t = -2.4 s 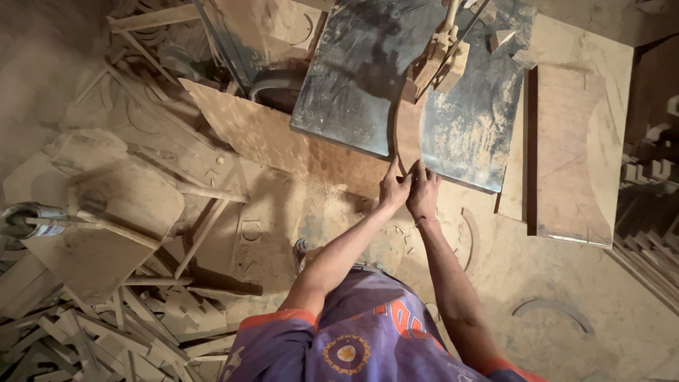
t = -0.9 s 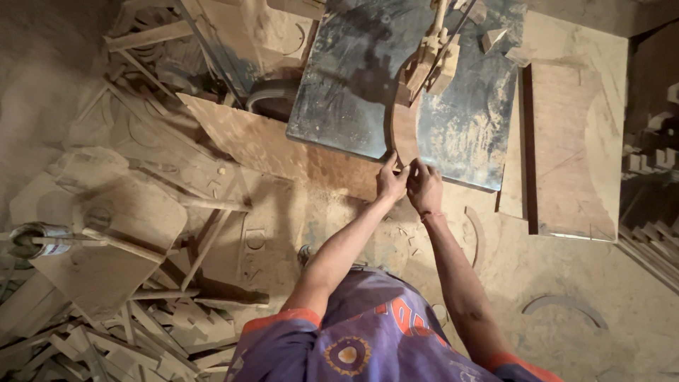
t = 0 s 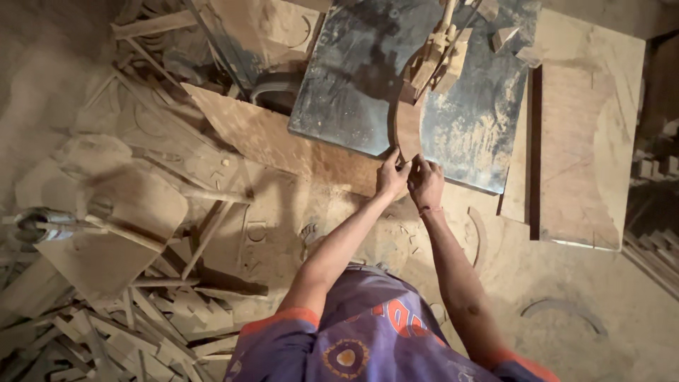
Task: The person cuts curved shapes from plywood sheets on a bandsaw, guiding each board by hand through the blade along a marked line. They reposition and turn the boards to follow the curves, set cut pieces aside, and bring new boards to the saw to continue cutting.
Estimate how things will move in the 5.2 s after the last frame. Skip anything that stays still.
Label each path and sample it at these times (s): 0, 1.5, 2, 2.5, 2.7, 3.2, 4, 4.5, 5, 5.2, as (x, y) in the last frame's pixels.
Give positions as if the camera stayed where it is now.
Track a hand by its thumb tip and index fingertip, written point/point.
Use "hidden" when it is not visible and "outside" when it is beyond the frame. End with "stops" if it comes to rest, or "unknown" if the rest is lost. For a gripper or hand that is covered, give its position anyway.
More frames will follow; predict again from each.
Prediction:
large curved plywood arc: (408, 103) (410, 91) (411, 88) (411, 87) (411, 86) (411, 85) (415, 77) (416, 75) stops
left hand: (413, 158)/(397, 141) (397, 165)/(403, 137) (395, 162)/(404, 131) (402, 160)/(404, 128) (402, 159)/(405, 127) (400, 165)/(400, 125) (413, 163)/(401, 124) (412, 161)/(401, 122) stops
right hand: (411, 168)/(414, 151) (397, 154)/(408, 152) (398, 151)/(408, 147) (404, 157)/(410, 151) (404, 154)/(410, 152) (403, 151)/(410, 147) (428, 72)/(427, 71) (433, 57)/(432, 53) (440, 55)/(428, 51) (425, 59)/(426, 48)

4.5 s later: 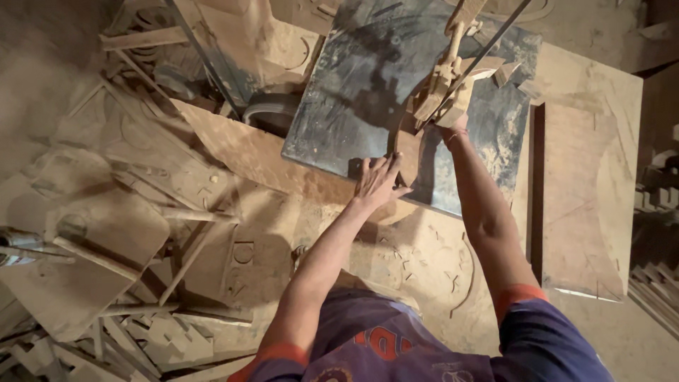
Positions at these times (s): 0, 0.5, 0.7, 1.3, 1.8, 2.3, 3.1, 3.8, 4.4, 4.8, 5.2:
large curved plywood arc: (417, 104) (419, 102) (419, 101) (425, 97) (427, 93) (432, 86) (440, 85) (443, 79) (446, 75) stops
left hand: (410, 191)/(400, 150) (410, 189)/(401, 148) (409, 187)/(400, 147) (409, 183)/(403, 142) (408, 179)/(405, 135) (408, 175)/(407, 128) (405, 169)/(407, 127) (404, 163)/(409, 121) (405, 160)/(411, 118) (406, 158)/(414, 115) (406, 156)/(416, 110)
right hand: (436, 88)/(434, 83) (444, 86)/(431, 81) (427, 90)/(429, 78) (447, 82)/(437, 79) (464, 75)/(446, 72) (457, 76)/(445, 64) (469, 80)/(453, 75) (468, 74)/(452, 71) (466, 61)/(450, 57) (463, 63)/(449, 58) (466, 62)/(455, 61)

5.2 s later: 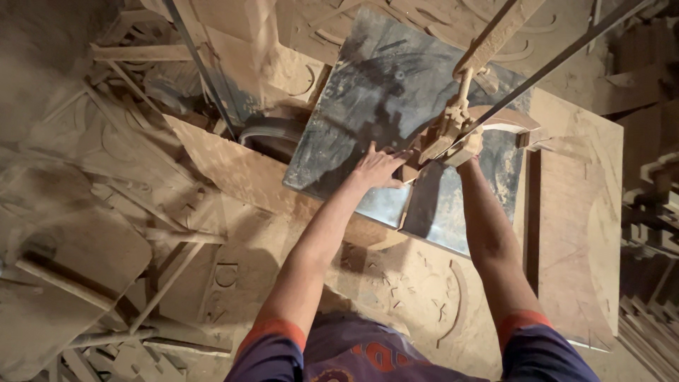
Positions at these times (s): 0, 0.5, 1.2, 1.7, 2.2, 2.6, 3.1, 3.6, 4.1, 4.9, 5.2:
large curved plywood arc: (453, 114) (456, 115) (462, 107) (463, 105) (372, 98) (340, 128) (325, 209) (318, 288) (451, 369) (491, 338) (491, 338)
short curved plywood offcut: hidden hidden (455, 154) (476, 196) (473, 228) (619, 153) hidden hidden hidden hidden hidden
plywood board with concave edge: (567, 244) (567, 244) (567, 244) (567, 244) (567, 244) (567, 244) (567, 244) (567, 244) (567, 244) (556, 250) (525, 280)
left hand: (407, 190)/(419, 146) (406, 188)/(420, 144) (391, 140)/(409, 116) (406, 117)/(402, 100) (338, 157)/(326, 148) (333, 192)/(303, 191) (362, 300)/(365, 296) outside (364, 374)/(359, 367) (477, 344)/(467, 344) (480, 315)/(473, 319)
right hand: (470, 104)/(458, 102) (462, 110)/(458, 112) (455, 142)/(463, 149) (461, 208)/(471, 205) (468, 272)/(471, 265) outside/(673, 195) (414, 307)/(412, 300) outside/(386, 376) outside (572, 337)/(574, 329) (537, 378)/(544, 366)

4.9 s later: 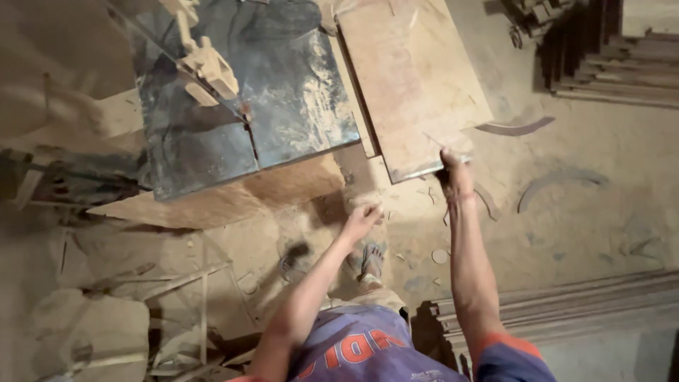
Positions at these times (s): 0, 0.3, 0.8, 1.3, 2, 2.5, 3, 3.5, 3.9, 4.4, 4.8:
plywood board with concave edge: (395, 85) (390, 128) (391, 219) (319, 227) (292, 199) (294, 188) (297, 186) (297, 185) (297, 181) (296, 179) (294, 176)
left hand: (384, 206)/(385, 210) (368, 182)/(373, 188) (382, 231)/(383, 220) (320, 252)/(319, 237) (291, 215)/(292, 208) (291, 199)/(294, 193) (295, 196)/(297, 190) (296, 195)/(296, 188) (296, 191)/(300, 188) (295, 188)/(298, 186) (293, 184)/(297, 183)
right hand: (443, 145)/(448, 137) (435, 198)/(444, 183) (466, 279)/(473, 258) (408, 230)/(415, 216) (369, 192)/(370, 184) (370, 179)/(371, 170) (373, 173)/(376, 162) (371, 172)/(372, 164) (369, 162)/(373, 159) (369, 165)/(372, 155) (367, 163)/(369, 152)

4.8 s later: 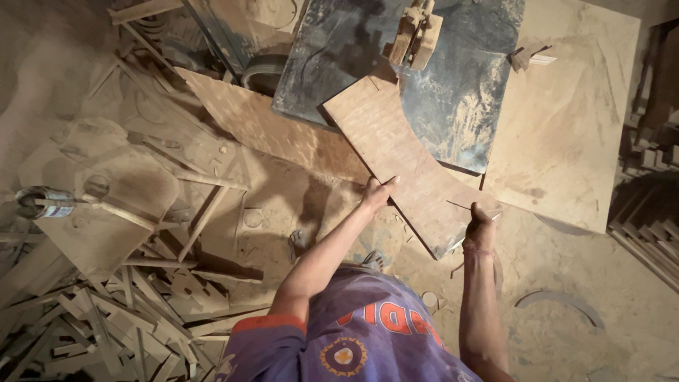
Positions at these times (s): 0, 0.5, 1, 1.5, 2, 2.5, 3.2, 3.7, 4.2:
plywood board with concave edge: (398, 167) (396, 164) (392, 163) (391, 159) (391, 156) (390, 151) (390, 145) (387, 142) (385, 134)
left hand: (400, 175)/(400, 176) (398, 171)/(398, 173) (395, 169)/(395, 166) (394, 165)/(392, 163) (391, 165)/(369, 154) (419, 259)/(399, 204) (411, 236)/(391, 195) (407, 237)/(383, 191) (404, 224)/(377, 183)
right hand: (476, 200)/(479, 191) (474, 199)/(479, 191) (471, 198)/(477, 191) (470, 197)/(474, 189) (463, 198)/(468, 190) (459, 196)/(466, 189) (450, 193)/(455, 189) (444, 190)/(448, 188) (439, 186)/(439, 185)

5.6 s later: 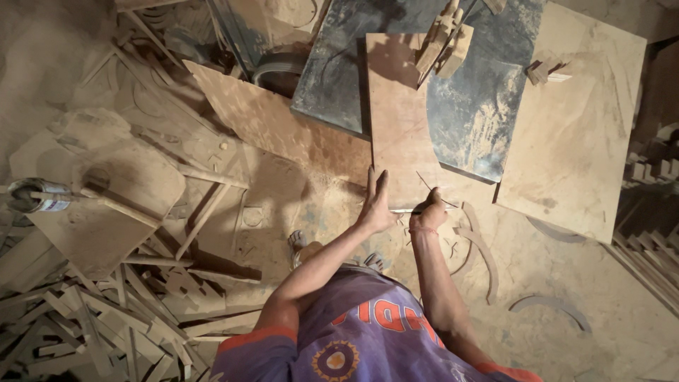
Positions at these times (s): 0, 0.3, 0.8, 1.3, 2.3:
plywood board with concave edge: (401, 123) (400, 118) (398, 118) (398, 113) (398, 103)
left hand: (403, 213)/(383, 169) (400, 209)/(380, 165) (402, 213)/(378, 165) (394, 204)/(372, 157) (384, 193)/(367, 141)
right hand: (441, 184)/(441, 180) (438, 180)/(438, 179) (433, 180)/(432, 186) (424, 182)/(421, 179) (407, 195)/(427, 164)

